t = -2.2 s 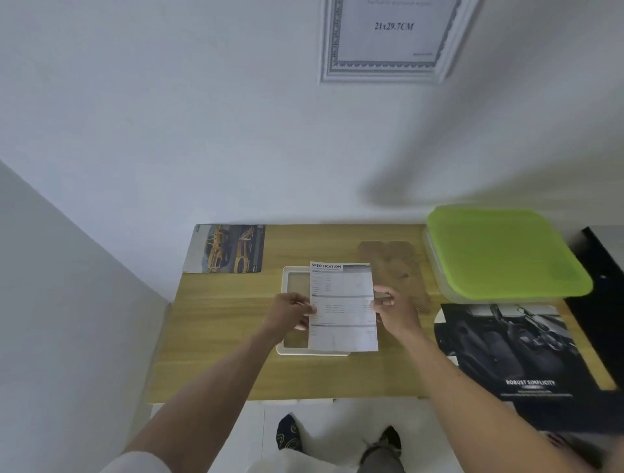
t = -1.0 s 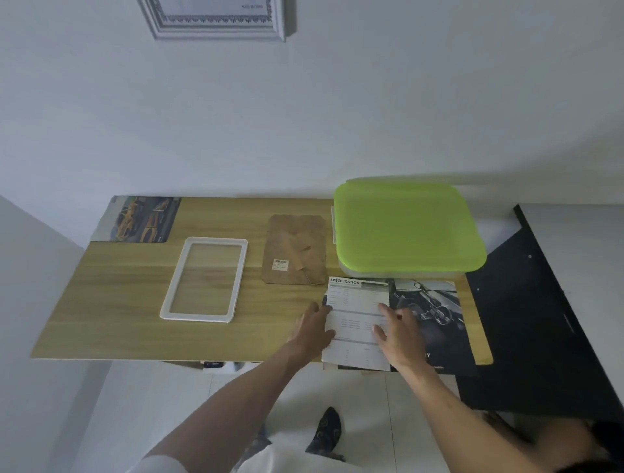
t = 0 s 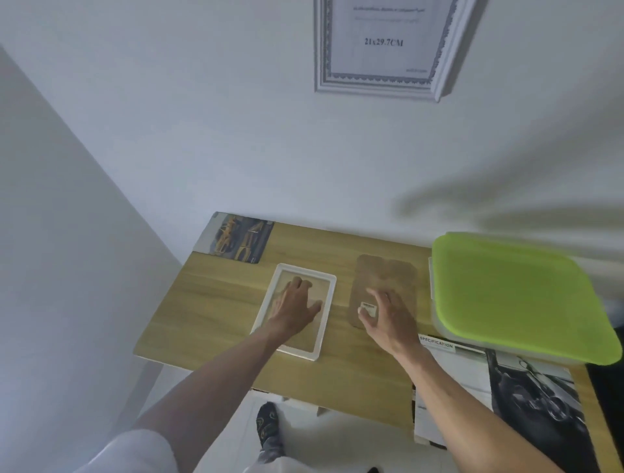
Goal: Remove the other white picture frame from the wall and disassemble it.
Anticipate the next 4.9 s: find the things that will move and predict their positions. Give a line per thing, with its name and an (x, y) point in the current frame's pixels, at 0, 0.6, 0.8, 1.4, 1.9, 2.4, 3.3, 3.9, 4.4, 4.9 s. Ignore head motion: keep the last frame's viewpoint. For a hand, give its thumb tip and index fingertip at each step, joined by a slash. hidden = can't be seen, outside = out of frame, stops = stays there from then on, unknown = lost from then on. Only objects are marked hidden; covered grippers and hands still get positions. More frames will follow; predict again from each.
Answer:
yellow truck picture card: (234, 237) (234, 237) (234, 237) (237, 237) (236, 235) (279, 242) (293, 293) (284, 305) (282, 303) (277, 303)
left hand: (321, 300)/(309, 283) (238, 263)/(234, 248) (233, 253)/(230, 239) (223, 260)/(226, 251) (229, 238)/(228, 239) (259, 225)/(251, 215) (271, 293)/(273, 268) (268, 303)/(266, 296) (263, 297)/(267, 297) (260, 299)/(261, 297)
right hand: (362, 310)/(369, 292) (267, 263)/(275, 246) (247, 258)/(255, 240) (251, 257)/(256, 250) (249, 244)/(245, 237) (311, 236)/(304, 220) (322, 300)/(331, 288) (310, 316)/(325, 300) stops

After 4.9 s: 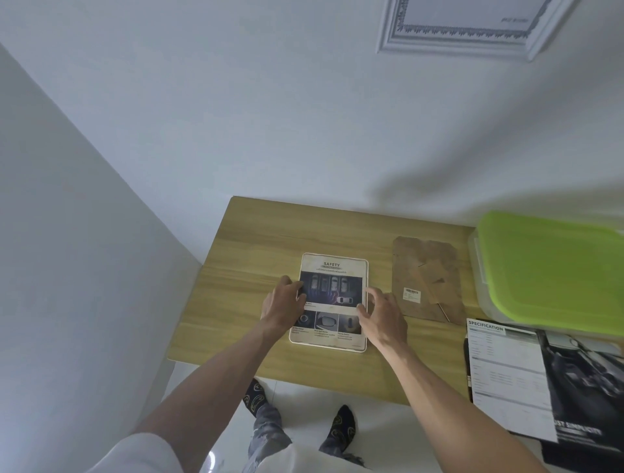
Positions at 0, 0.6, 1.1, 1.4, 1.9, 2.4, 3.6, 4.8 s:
yellow truck picture card: (331, 301) (343, 307) (343, 307) (343, 307) hidden hidden hidden hidden
white rounded picture frame: (330, 303) (329, 305) (329, 305) (329, 305) (329, 305) (329, 305) (329, 305) (368, 272)
brown backing board: (427, 280) (426, 276) (409, 272) (359, 272) (333, 298) (331, 300) (331, 304) (370, 265)
left hand: (302, 294)/(301, 291) (410, 299)/(401, 285) (382, 282)/(383, 273) (329, 289)/(327, 273) (299, 315)/(303, 303) (301, 323)/(297, 315) (301, 326)/(320, 264) (351, 280)/(350, 259)
right hand: (360, 304)/(368, 287) (442, 304)/(460, 288) (429, 294)/(439, 284) (386, 306)/(396, 284) (365, 329)/(371, 307) (359, 332)/(365, 313) (359, 332)/(349, 271) (408, 260)/(409, 245)

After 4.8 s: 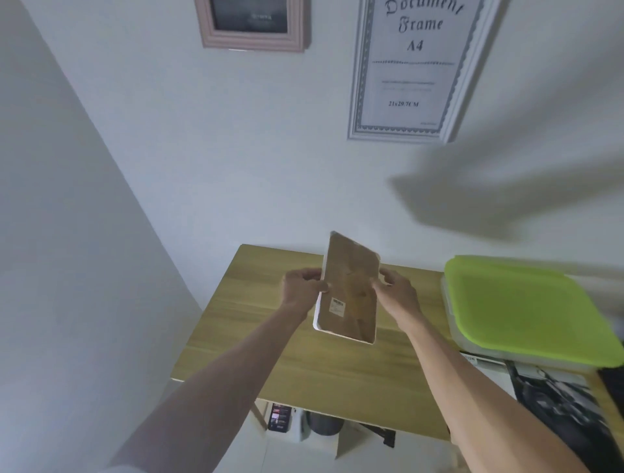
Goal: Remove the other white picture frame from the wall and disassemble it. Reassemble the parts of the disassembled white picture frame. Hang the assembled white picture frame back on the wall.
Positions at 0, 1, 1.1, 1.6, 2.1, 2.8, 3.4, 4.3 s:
yellow truck picture card: hidden (514, 176) (549, 148) outside outside outside outside outside
white rounded picture frame: (344, 289) (509, 177) (543, 149) outside outside outside outside outside
left hand: (329, 292)/(329, 275) (468, 141)/(476, 130) (507, 113)/(519, 104) outside outside outside outside (520, 241)/(495, 228)
right hand: (374, 278)/(377, 270) (593, 149)/(607, 119) outside outside outside outside outside (586, 241)/(590, 227)

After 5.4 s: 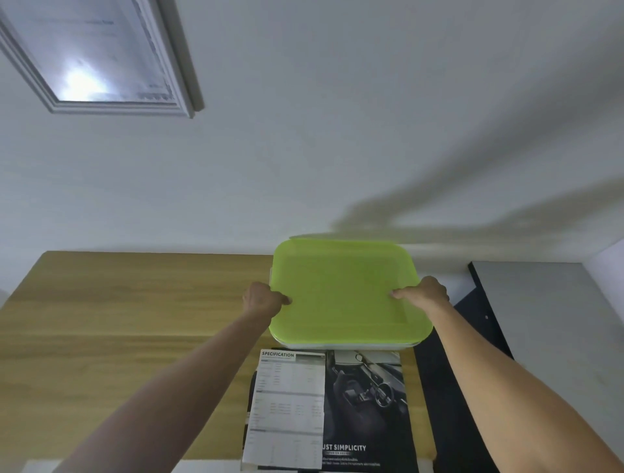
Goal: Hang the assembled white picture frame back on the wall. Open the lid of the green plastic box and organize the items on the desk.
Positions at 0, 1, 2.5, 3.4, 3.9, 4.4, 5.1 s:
white specification sheet: (287, 407) (287, 407) (287, 407) (289, 416) (282, 429) (283, 386) (316, 290)
green plastic lid: (347, 293) (175, 308) (179, 315) stops
black car brochure page: (357, 410) (357, 410) (357, 410) (357, 427) (359, 441) (365, 391) (370, 293)
left hand: (293, 302)/(279, 302) (104, 330)/(102, 308) (238, 365)/(227, 367) (274, 421)/(255, 412) (250, 458)/(254, 429) (253, 414)/(248, 383) (288, 304)/(294, 287)
right hand: (387, 293)/(417, 294) (227, 324)/(268, 294) (290, 378)/(293, 381) (377, 438)/(417, 402) (393, 448)/(398, 410) (402, 401)/(404, 364) (404, 305)/(413, 278)

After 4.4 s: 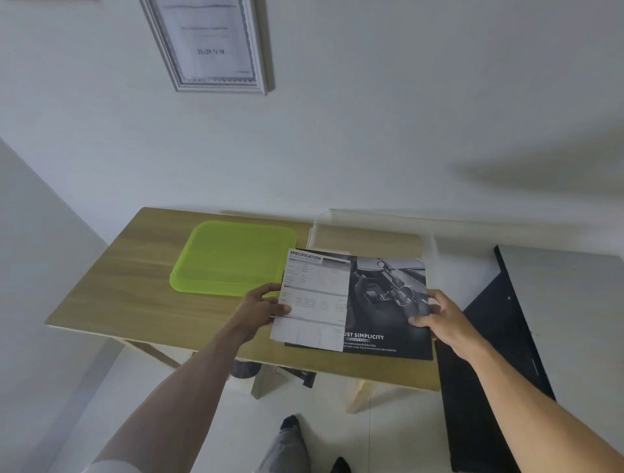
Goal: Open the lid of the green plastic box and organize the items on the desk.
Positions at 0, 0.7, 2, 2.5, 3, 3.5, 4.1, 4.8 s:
white specification sheet: (313, 299) (347, 243) (344, 257) (344, 257) (344, 257) (344, 257) (344, 257) hidden
green plastic lid: (235, 258) (235, 258) (235, 258) (235, 258) (240, 258) (232, 257) (290, 239) (372, 248)
black car brochure page: (377, 306) (392, 244) (385, 257) (385, 257) (385, 257) (385, 257) (385, 257) hidden
left hand: (289, 313)/(287, 294) (322, 250)/(328, 238) (338, 243)/(332, 235) (239, 240)/(224, 230) (216, 262)/(182, 246) (197, 260)/(167, 250) (248, 245)/(229, 232) (327, 251)/(313, 240)
right hand: (409, 324)/(415, 299) (422, 262)/(432, 241) (368, 248)/(377, 239) (282, 229)/(289, 215) (269, 261)/(293, 239) (266, 258)/(285, 245) (328, 236)/(343, 221) (420, 250)/(429, 245)

